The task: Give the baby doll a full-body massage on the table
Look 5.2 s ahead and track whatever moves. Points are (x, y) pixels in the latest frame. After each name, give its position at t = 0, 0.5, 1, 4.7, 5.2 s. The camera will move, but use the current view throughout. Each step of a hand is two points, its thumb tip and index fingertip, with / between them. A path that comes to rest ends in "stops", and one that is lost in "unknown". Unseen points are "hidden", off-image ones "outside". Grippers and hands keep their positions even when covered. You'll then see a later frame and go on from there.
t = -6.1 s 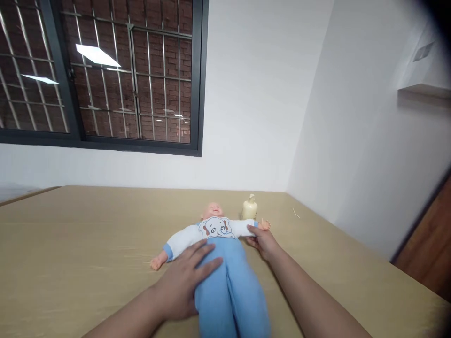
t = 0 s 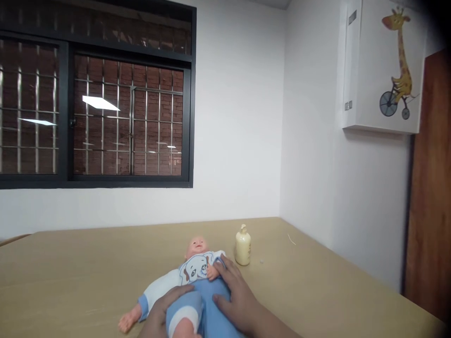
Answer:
baby doll in blue overalls: (204, 285) (207, 290) (207, 290) (205, 299) (204, 298)
right hand: (218, 300)/(218, 264) (249, 258)/(248, 260) (231, 272)/(233, 251) unknown

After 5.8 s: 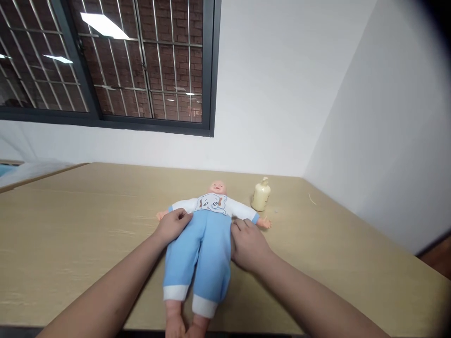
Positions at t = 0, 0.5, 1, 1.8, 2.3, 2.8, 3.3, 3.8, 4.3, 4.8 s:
left hand: (192, 213)/(184, 223) (193, 215)/(190, 224) (189, 207)/(179, 203) (207, 221)/(201, 196) (201, 216)/(185, 199) (205, 218)/(200, 195) (204, 215)/(189, 194) (201, 213)/(183, 196) (205, 217)/(203, 196) (203, 216)/(182, 195)
right hand: (232, 244)/(229, 229) (217, 272)/(200, 258) (222, 261)/(209, 245) (221, 239)/(219, 220) (217, 299)/(189, 273) (226, 233)/(220, 220) (220, 258)/(211, 233) (210, 286)/(195, 272) (228, 234)/(221, 218) (218, 266)/(204, 249)

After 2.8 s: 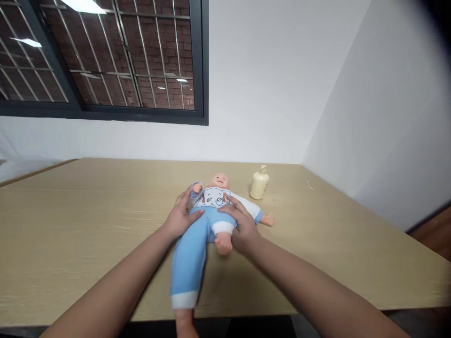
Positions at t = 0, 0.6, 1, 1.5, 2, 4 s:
left hand: (203, 210)/(197, 187) (201, 207)/(184, 186) (198, 205)/(179, 189) (203, 208)/(200, 187) (201, 208)/(178, 187) (201, 207)/(188, 185)
right hand: (225, 224)/(218, 211) (220, 248)/(209, 224) (211, 275)/(195, 264) (227, 224)/(219, 208) (218, 256)/(203, 241) (226, 227)/(215, 216)

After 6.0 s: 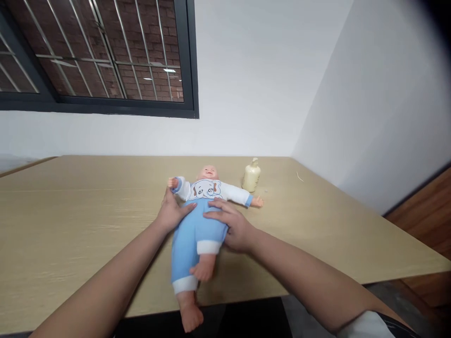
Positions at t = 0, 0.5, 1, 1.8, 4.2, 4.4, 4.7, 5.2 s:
baby doll in blue overalls: (201, 212) (199, 213) (203, 208) (200, 213) (212, 218) (210, 209) (202, 207) (207, 213)
right hand: (218, 231)/(205, 216) (216, 264)/(192, 257) (219, 214)/(211, 206) (221, 267)/(204, 235) (228, 195)/(216, 199) (232, 193)/(223, 193) (227, 205)/(223, 186) (221, 213)/(221, 194)

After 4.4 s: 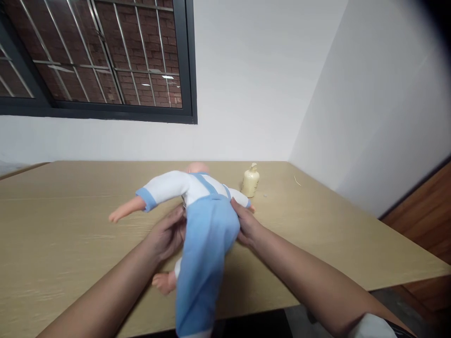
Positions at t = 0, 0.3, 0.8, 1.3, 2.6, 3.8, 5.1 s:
baby doll in blue overalls: (210, 216) (202, 214) (207, 220) (209, 225) (209, 237) stops
left hand: (186, 206)/(197, 205) (178, 200)/(187, 204) (192, 210)/(200, 211) (198, 218)/(193, 216) (207, 225)/(209, 215) (208, 222)/(210, 223) (209, 222)/(212, 214)
right hand: (232, 199)/(223, 199) (228, 212)/(223, 192) (222, 220)/(221, 200) (222, 228)/(227, 216) (212, 228)/(212, 219) (215, 223)/(212, 222) (213, 220)/(211, 212)

